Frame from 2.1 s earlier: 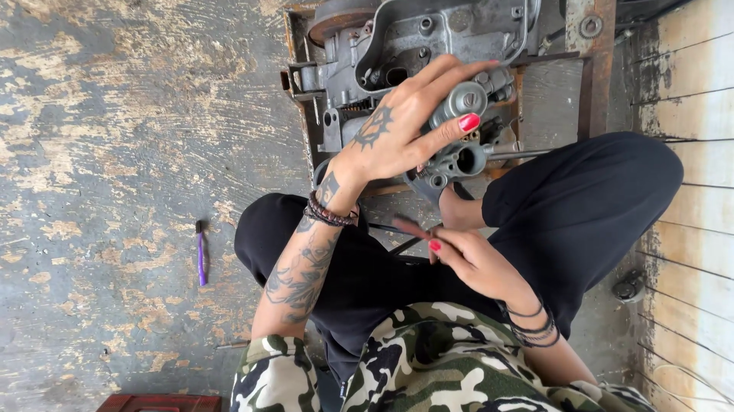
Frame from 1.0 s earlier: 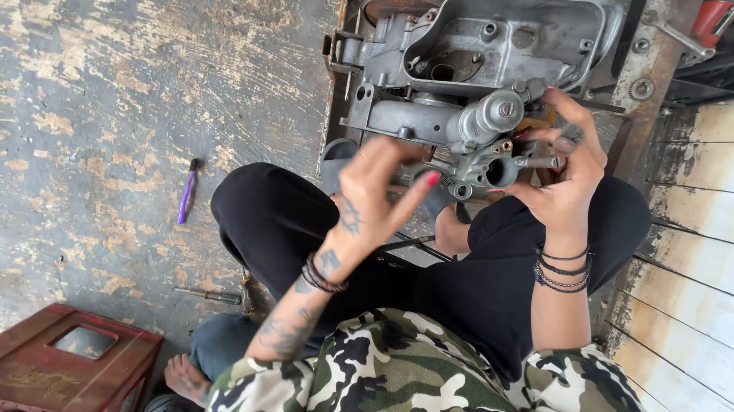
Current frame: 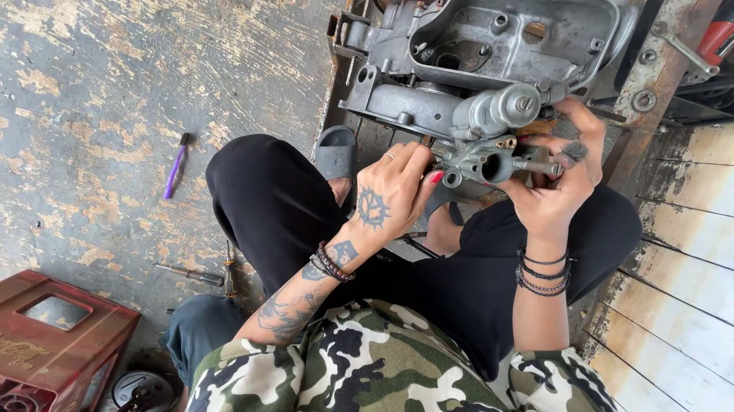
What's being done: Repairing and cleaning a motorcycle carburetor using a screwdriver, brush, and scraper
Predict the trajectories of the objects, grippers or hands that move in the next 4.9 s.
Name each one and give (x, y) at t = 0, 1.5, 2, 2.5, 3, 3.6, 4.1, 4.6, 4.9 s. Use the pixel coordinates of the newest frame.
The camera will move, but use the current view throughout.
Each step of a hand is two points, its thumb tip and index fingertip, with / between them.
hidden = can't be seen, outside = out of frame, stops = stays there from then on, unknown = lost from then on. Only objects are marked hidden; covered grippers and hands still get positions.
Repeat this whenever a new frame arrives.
grey metal carburetor: (491, 137) (484, 137) (485, 137) (486, 141) (462, 143) (470, 147) (450, 143) (491, 112) (593, 42)
red toothbrush: (564, 158) (568, 161) (571, 161) (576, 161) (598, 165) (586, 164) (572, 69) (502, 59) (556, 55)
left hand: (440, 170)/(420, 174) (427, 157)/(414, 178) (437, 163)/(423, 173) (435, 170)/(422, 186) (427, 181)/(428, 167) (489, 190)/(465, 95) (456, 185)/(404, 109) (440, 168)/(385, 70) (495, 125)/(500, 4)
right hand: (492, 162)/(521, 139) (487, 169)/(522, 137) (488, 170)/(520, 139) (496, 174)/(521, 135) (502, 167)/(529, 147) (502, 172)/(523, 140) (604, 93)/(583, 76) (525, 68)/(520, 35) (553, 108)/(612, 1)

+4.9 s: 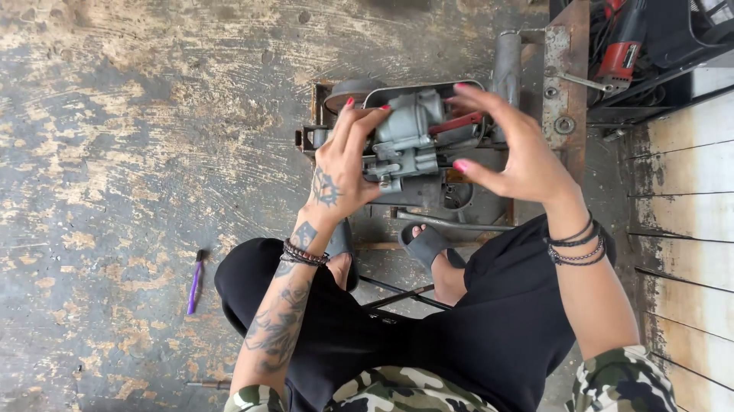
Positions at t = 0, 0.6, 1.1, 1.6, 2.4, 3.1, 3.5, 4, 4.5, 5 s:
grey metal carburetor: (406, 140) (400, 118) (395, 113) (394, 111) (387, 123) (379, 144) (397, 134) stops
wooden-handled screwdriver: (463, 172) (463, 172) (463, 172) (451, 178) (434, 150) (403, 99) (306, 125) (348, 106) stops
left hand: (411, 189)/(385, 110) (394, 156)/(387, 89) (377, 158)/(377, 87) (393, 154)/(378, 84) (413, 175)/(380, 87) (371, 156)/(376, 121) (345, 139)/(356, 137) (353, 132)/(356, 128) (347, 138)/(359, 134) (342, 144)/(346, 147)
right hand: (453, 163)/(457, 89) (417, 157)/(436, 92) (528, 115)/(529, 116) (460, 195)/(469, 162) unknown

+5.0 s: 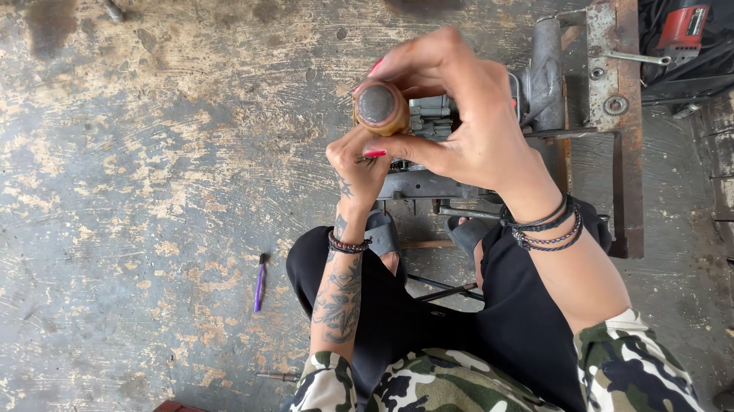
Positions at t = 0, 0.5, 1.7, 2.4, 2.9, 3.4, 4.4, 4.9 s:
wooden-handled screwdriver: (383, 111) (376, 118) (384, 104) (376, 131) (367, 131) (366, 132) (357, 128) (350, 145)
left hand: (381, 143)/(385, 145) (382, 140)/(372, 158) (401, 131)/(391, 125) (395, 135)/(375, 154) (383, 129)/(380, 122) (396, 136)/(369, 126) (376, 177)/(367, 180) (363, 187)/(354, 193)
right hand: (367, 152)/(383, 68) (370, 147)/(347, 88) (406, 113)/(380, 64) (367, 154)/(369, 98) (375, 154)/(360, 100) (388, 147)/(370, 98) (362, 165)/(368, 84) (348, 167)/(358, 103)

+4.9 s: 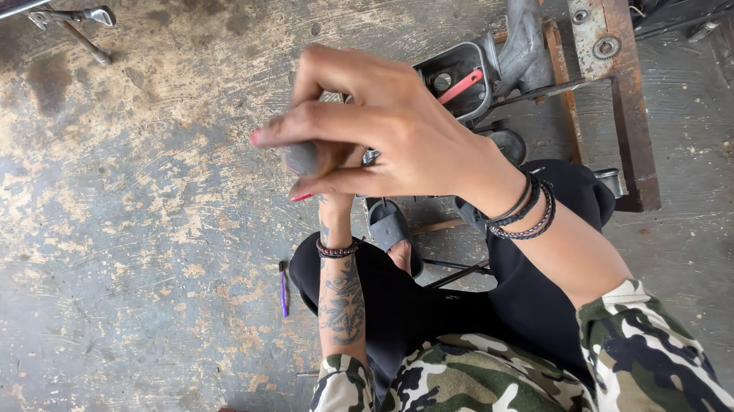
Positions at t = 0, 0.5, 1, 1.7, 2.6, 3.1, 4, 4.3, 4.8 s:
wooden-handled screwdriver: (321, 154) (323, 148) (325, 150) (321, 150) (346, 127) (355, 128) (334, 123) (335, 139) (344, 109)
left hand: (350, 190)/(343, 197) (349, 195)/(342, 205) (351, 196)/(343, 209) (377, 163)/(366, 183) (359, 138)/(360, 143) (367, 137)/(365, 136) (367, 132)/(357, 122) (374, 127)/(358, 128) (365, 140)/(358, 139)
right hand: (281, 201)/(269, 140) (288, 194)/(272, 137) (290, 192)/(273, 132) (307, 157)/(284, 140) (321, 170)/(308, 161) (319, 173)/(316, 145) (314, 171)/(300, 155) (304, 200)/(296, 155) (308, 162)/(304, 122)

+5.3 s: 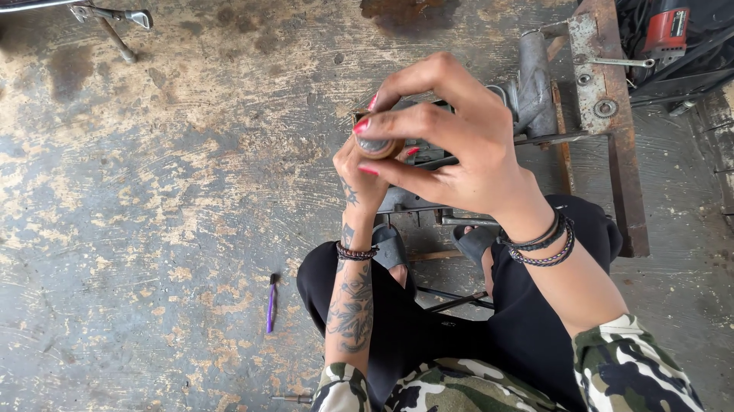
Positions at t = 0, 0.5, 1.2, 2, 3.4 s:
wooden-handled screwdriver: (378, 140) (388, 129) (377, 131) (382, 125) (410, 120)
left hand: (408, 147)/(388, 144) (380, 150)/(386, 142) (388, 145)/(384, 151) (384, 147)/(385, 154) (408, 152)/(402, 149)
right hand: (361, 164)/(366, 129) (371, 149)/(367, 108) (371, 143)/(360, 113) (391, 132)/(369, 109) (425, 117)/(413, 89)

